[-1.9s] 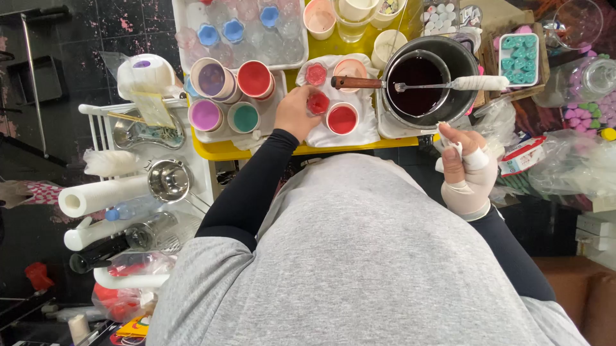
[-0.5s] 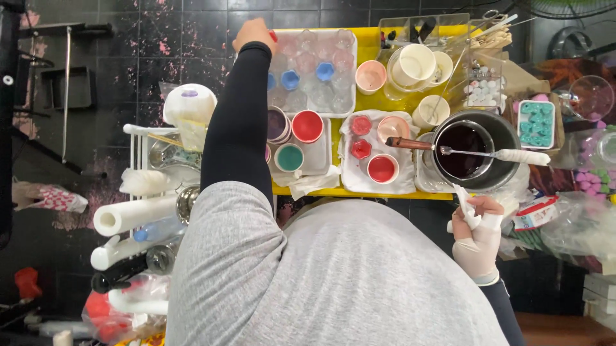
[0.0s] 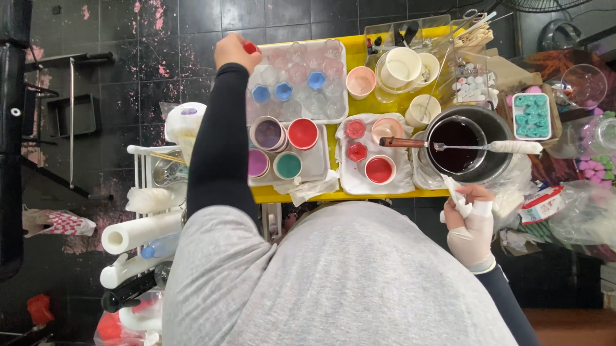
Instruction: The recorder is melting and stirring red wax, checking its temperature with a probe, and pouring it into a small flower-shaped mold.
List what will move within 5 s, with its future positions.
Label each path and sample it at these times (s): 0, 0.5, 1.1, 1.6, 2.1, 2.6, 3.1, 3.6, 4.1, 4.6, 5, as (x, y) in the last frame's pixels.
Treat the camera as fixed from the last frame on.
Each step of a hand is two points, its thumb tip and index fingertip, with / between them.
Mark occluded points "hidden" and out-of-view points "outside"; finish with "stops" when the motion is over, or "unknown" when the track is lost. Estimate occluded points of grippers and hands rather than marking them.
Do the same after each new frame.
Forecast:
white tissue: (457, 197) (445, 183) (413, 215) (422, 186) (419, 198) (430, 191) (418, 204) (398, 244) (432, 202) (454, 203) (451, 202)
red flower-shaped mold: (250, 48) (351, 155) (384, 187) (420, 221) (397, 193) (409, 210) (399, 215) (387, 216) (337, 181) (346, 186) (346, 185)
left hand: (258, 53)/(244, 47) (338, 156)/(352, 135) (401, 214)/(404, 169) (413, 245)/(408, 184) (401, 213)/(385, 187) (406, 243)/(399, 186) (403, 228)/(396, 191) (392, 238)/(398, 199) (348, 191)/(338, 171) (348, 197)/(340, 180) (350, 201)/(337, 175)
right hand: (448, 207)/(461, 192) (440, 188)/(448, 178) (417, 227)/(406, 204) (443, 195)/(401, 179) (416, 205)/(385, 204) (434, 223)/(401, 178) (411, 232)/(422, 187) (401, 237)/(386, 236) (442, 215)/(427, 201) (463, 217)/(449, 204) (457, 213)/(467, 206)

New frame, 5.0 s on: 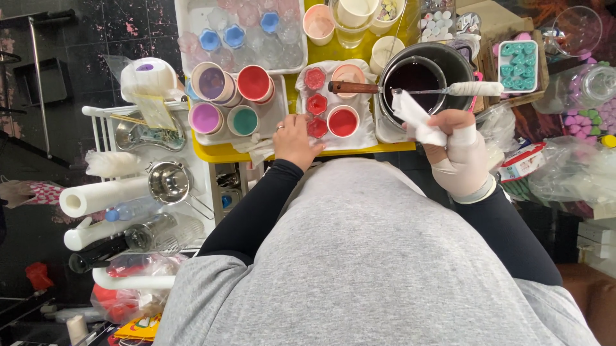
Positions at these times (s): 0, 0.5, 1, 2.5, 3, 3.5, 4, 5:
metal stirring fork with white wrapped handle: (447, 90) (447, 90) (447, 90) (442, 116) (424, 88) (441, 102) (458, 77) (434, 109)
white tissue: (414, 117) (343, 151) (290, 106) hidden (290, 88) stops
left hand: (323, 146)/(306, 118) (340, 162)/(347, 151) (291, 112)/(285, 105) (346, 76)/(348, 53) (365, 94)/(358, 89) (356, 92)/(352, 74) (349, 108)/(337, 75) (345, 97)/(341, 76)
right hand: (422, 132)/(431, 122) (347, 156)/(343, 151) (429, 130)/(430, 118) (471, 122)/(477, 110) (415, 105)/(430, 90) (459, 93)/(467, 91) (470, 81)/(477, 77) (450, 103)/(454, 103)

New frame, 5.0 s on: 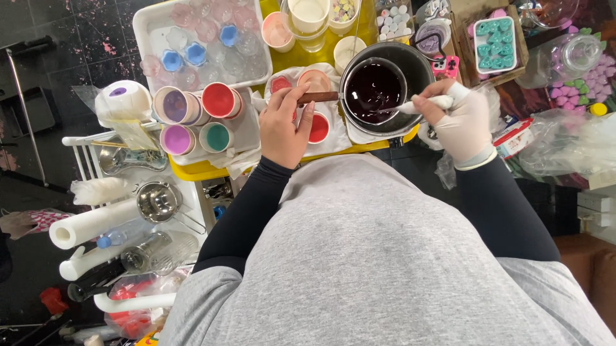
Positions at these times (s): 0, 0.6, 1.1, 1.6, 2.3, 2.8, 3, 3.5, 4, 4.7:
metal stirring fork with white wrapped handle: (402, 108) (413, 99) (414, 85) (391, 96) (383, 98) (386, 112) (390, 91) (382, 107) (401, 117) (391, 121)
right hand: (418, 100)/(422, 99) (427, 91)/(435, 91) (421, 90)/(435, 90) (401, 104)/(411, 95) (394, 111)/(398, 104) (399, 118)/(406, 112) (399, 104)/(405, 97) (393, 119)/(396, 112) (413, 116)/(423, 111) (398, 125)/(406, 120)

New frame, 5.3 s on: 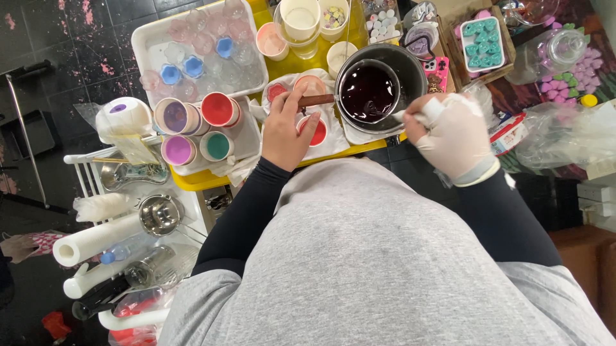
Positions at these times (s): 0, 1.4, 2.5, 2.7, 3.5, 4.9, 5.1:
metal stirring fork with white wrapped handle: (396, 116) (382, 122) (405, 109) (381, 120) (402, 106) stops
left hand: (318, 116)/(303, 84) (319, 118)/(304, 88) (319, 120)/(304, 88) (319, 118)/(305, 86) (333, 104)/(322, 101) (330, 106)/(319, 107) (329, 104)/(319, 105)
right hand: (405, 117)/(413, 114) (389, 130)/(391, 126) (412, 116)/(415, 111) (390, 132)/(390, 126) (409, 119)/(411, 111) (413, 115)/(417, 108) (411, 116)/(416, 108)

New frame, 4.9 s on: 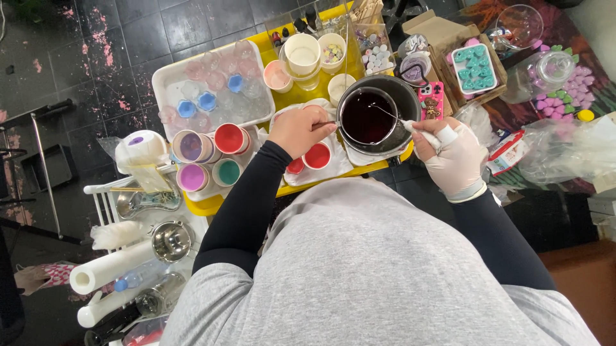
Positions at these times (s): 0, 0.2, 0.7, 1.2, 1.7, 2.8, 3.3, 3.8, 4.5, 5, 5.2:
small steel saucepan with wooden handle: (369, 116) (368, 113) (367, 113) (368, 109) (365, 107) (317, 113) (295, 111) (302, 119) stops
metal stirring fork with white wrapped handle: (403, 123) (404, 123) (410, 121) (417, 119) (417, 116) (368, 116) (340, 123) stops
left hand: (333, 128)/(323, 130) (333, 126)/(323, 128) (331, 127)/(323, 128) (331, 121)/(324, 122) (324, 117)/(322, 113) (281, 127)/(274, 127) (265, 135)/(258, 135) (275, 142)/(269, 139) (276, 137)/(271, 134) stops
right hand: (413, 135)/(417, 127) (412, 135)/(416, 128) (428, 132)/(431, 128) (438, 130)/(439, 130) (439, 128)/(439, 125) (390, 124)/(390, 120) (357, 132)/(355, 124) stops

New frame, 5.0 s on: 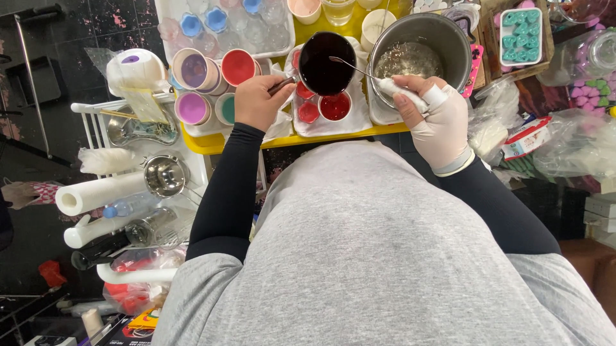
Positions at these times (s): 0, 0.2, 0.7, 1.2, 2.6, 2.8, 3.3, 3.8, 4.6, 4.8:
small steel saucepan with wooden handle: (327, 64) (328, 64) (330, 62) (330, 62) (331, 62) (331, 64) (327, 63) (370, 39) (410, 56) (407, 57)
metal stirring fork with white wrapped handle: (377, 81) (378, 80) (380, 79) (381, 79) (381, 80) (382, 80) (385, 77) (447, 60) (464, 70) (460, 72)
left hand: (293, 86)/(287, 82) (293, 85)/(288, 81) (294, 86)/(288, 79) (294, 85)/(289, 78) (295, 86)/(288, 79) (295, 87)/(289, 81) (289, 86)/(283, 81) (314, 62)/(308, 56) (368, 66)/(354, 69) (366, 67)/(351, 68)
right hand: (395, 96)/(397, 81) (396, 96)/(398, 82) (397, 95)/(399, 80) (398, 95)/(400, 80) (398, 95)/(400, 81) (398, 94)/(399, 80) (403, 94)/(404, 80) (476, 90)/(481, 73) (493, 89)/(488, 81) (486, 88)/(485, 80)

